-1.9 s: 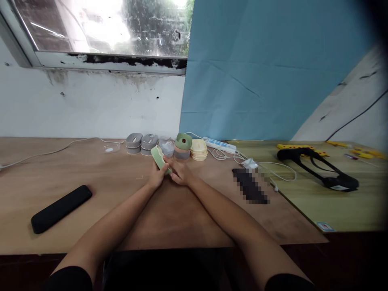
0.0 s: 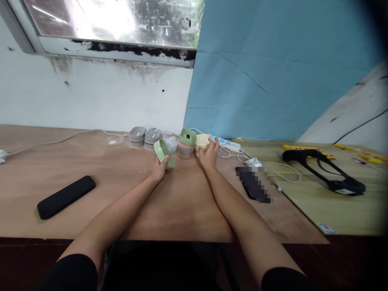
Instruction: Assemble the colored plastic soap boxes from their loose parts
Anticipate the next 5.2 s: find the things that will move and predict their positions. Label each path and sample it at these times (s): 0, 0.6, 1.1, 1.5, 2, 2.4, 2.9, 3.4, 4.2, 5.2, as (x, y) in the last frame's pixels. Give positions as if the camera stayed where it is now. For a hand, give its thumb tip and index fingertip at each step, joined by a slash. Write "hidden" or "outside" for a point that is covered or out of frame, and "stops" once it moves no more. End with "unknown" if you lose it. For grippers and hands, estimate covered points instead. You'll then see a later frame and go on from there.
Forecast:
green soap box shell: (163, 153) (166, 141) (189, 130) stops
clear plastic lid: (113, 141) (113, 141) (113, 141) (113, 141) (118, 142) (121, 142) (152, 121) (171, 137) stops
gray soap box shell: (138, 133) (138, 133) (138, 133) (138, 133) (138, 133) (138, 133) (138, 133) (138, 133) (138, 133) (132, 142)
gray soap box shell: (137, 143) (137, 143) (137, 143) (137, 143) (137, 143) (137, 143) (137, 143) (137, 143) hidden (134, 151)
left hand: (167, 155)/(167, 153) (165, 147)/(170, 143) (171, 145)/(169, 141) (169, 145)/(167, 140) (124, 141)/(118, 133) (129, 147)/(124, 147) (150, 132)/(151, 132) (165, 144)/(168, 138) (143, 142)/(139, 132) (138, 154)/(125, 144)
right hand: (201, 147)/(209, 138) (177, 158)/(175, 155) (193, 135)/(189, 134) (194, 138)/(188, 135) (201, 141)/(201, 134) (214, 144)/(213, 142) (211, 144)/(211, 142) (210, 145)/(210, 143) (208, 145)/(211, 141) (205, 147)/(211, 138)

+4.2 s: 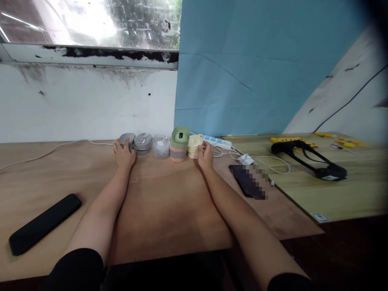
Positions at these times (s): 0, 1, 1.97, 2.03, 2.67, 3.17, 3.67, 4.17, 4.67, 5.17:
gray soap box shell: (127, 140) (121, 151) (150, 167) (151, 165) (155, 162) (148, 161) (151, 161) (153, 158) (154, 155) (156, 154)
gray soap box shell: hidden (124, 160) (131, 171) (129, 169) (125, 172) stops
left hand: (134, 149)/(128, 139) (129, 163)/(114, 153) (139, 175)/(121, 160) (137, 173)/(119, 160) (157, 167)/(135, 155) (157, 169)/(145, 157) (156, 168)/(147, 158) (155, 169)/(148, 158) (153, 167)/(147, 158) (149, 168)/(148, 160)
right hand: (200, 146)/(203, 142) (197, 148)/(202, 139) (165, 171)/(157, 166) (166, 170)/(158, 165) (169, 168)/(164, 159) (163, 174)/(159, 165) (163, 174)/(161, 167) (165, 170)/(163, 160) stops

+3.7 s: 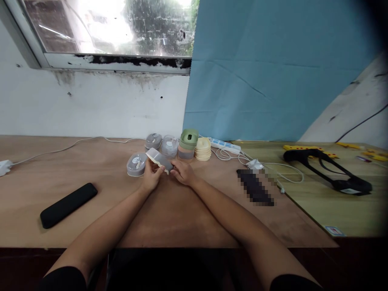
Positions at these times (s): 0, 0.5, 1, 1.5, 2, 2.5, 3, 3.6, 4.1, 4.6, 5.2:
gray soap box shell: (159, 159) (162, 156) (163, 154) (164, 153) (197, 125) (191, 131) (190, 135) stops
cream soap box tray: (156, 162) (158, 163) (156, 163) (157, 165) (160, 166) (162, 167) (163, 167) (155, 162) (218, 113) (210, 128) (204, 141)
left hand: (164, 166)/(156, 156) (164, 167)/(157, 156) (161, 165)/(156, 156) (158, 166)/(157, 158) (161, 167)/(162, 161) (163, 170)/(162, 161) (164, 170)/(163, 160) (161, 167)/(151, 155) (169, 173)/(162, 156) (170, 174)/(171, 169) (170, 174)/(171, 172)
right hand: (170, 172)/(169, 165) (173, 169)/(171, 159) (173, 168)/(169, 158) (172, 168)/(169, 158) (194, 139)/(199, 137) (188, 138)/(198, 133) (186, 141)/(197, 133) (166, 178)/(165, 166) (216, 130)/(213, 132) unknown

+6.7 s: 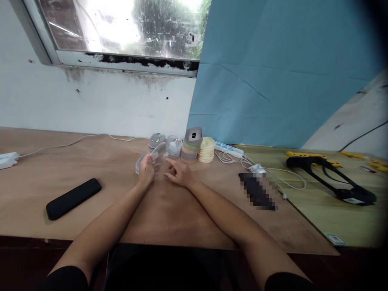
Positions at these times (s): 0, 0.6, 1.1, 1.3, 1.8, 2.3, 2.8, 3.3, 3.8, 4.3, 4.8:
clear plastic lid: (156, 154) (168, 158) (165, 141) (173, 139) (176, 143) stops
gray soap box shell: (139, 166) (139, 166) (139, 166) (139, 166) (139, 166) (153, 158) (149, 161) (154, 155) (167, 159) (169, 162) (170, 161)
left hand: (150, 156)/(156, 155) (166, 167)/(165, 156) (167, 151)/(162, 149) (173, 146)/(169, 142) (175, 148)/(171, 139) (157, 159)/(154, 154) (152, 166)/(146, 157) (155, 162)/(150, 155) (167, 169)/(162, 156) stops
right hand: (166, 175)/(166, 161) (170, 170)/(172, 156) (174, 166)/(176, 150) (174, 166)/(173, 153) (174, 167)/(173, 154) (172, 168)/(169, 166) (172, 173)/(173, 173) (179, 158)/(178, 162) (166, 173)/(165, 162) (166, 171)/(164, 167) (166, 172)/(164, 163)

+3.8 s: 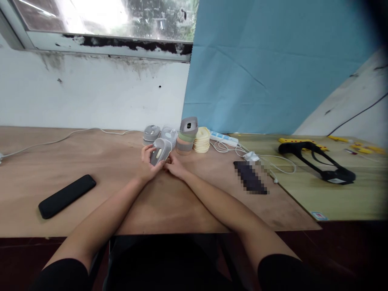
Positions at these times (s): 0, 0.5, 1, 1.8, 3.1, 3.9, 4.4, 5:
gray soap box shell: (160, 151) (163, 154) (163, 154) (151, 148) (157, 149) stops
cream soap box tray: hidden hidden hidden (164, 151) (209, 126) (204, 132) stops
left hand: (163, 161)/(157, 149) (163, 163)/(160, 148) (162, 162)/(160, 149) (152, 155)/(151, 146) (157, 158)/(153, 146) (158, 158)/(154, 146) (158, 158)/(154, 147) (148, 150)/(160, 148)
right hand: (162, 165)/(161, 154) (162, 164)/(160, 159) (162, 164)/(160, 156) (168, 153)/(166, 159) (217, 127)/(218, 125) (212, 134)/(211, 130) (212, 134)/(213, 131) (164, 169)/(161, 162)

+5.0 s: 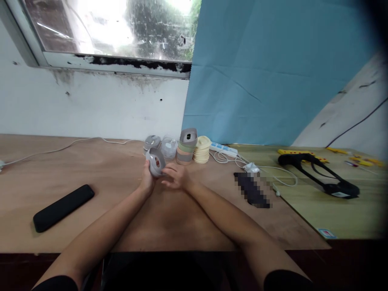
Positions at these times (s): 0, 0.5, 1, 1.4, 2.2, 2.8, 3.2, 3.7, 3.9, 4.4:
gray soap box shell: (156, 161) (185, 125) (186, 133) stops
gray soap box shell: (152, 142) (152, 142) (152, 142) (152, 142) (152, 142) (152, 142) (153, 143) (149, 142) (141, 145) (169, 176)
clear plastic lid: (153, 139) (153, 139) (153, 139) (153, 139) (153, 139) (153, 139) (153, 139) (149, 139) (140, 141) (171, 171)
left hand: (148, 159)/(159, 158) (153, 160)/(167, 167) (157, 161)/(169, 170) (158, 161)/(169, 170) (160, 165)/(160, 168) (152, 158)/(152, 156) (156, 150)/(145, 140) (153, 145)/(142, 138) (144, 148)/(133, 145) (167, 187)/(165, 165)
right hand: (163, 179)/(161, 172) (186, 143)/(183, 140) (190, 137)/(186, 135) (192, 139)/(187, 135) (230, 158)/(240, 156) (217, 155)/(221, 151) (209, 156)/(210, 153) (211, 156)/(211, 152) (215, 154)/(216, 148) (175, 183)/(174, 161)

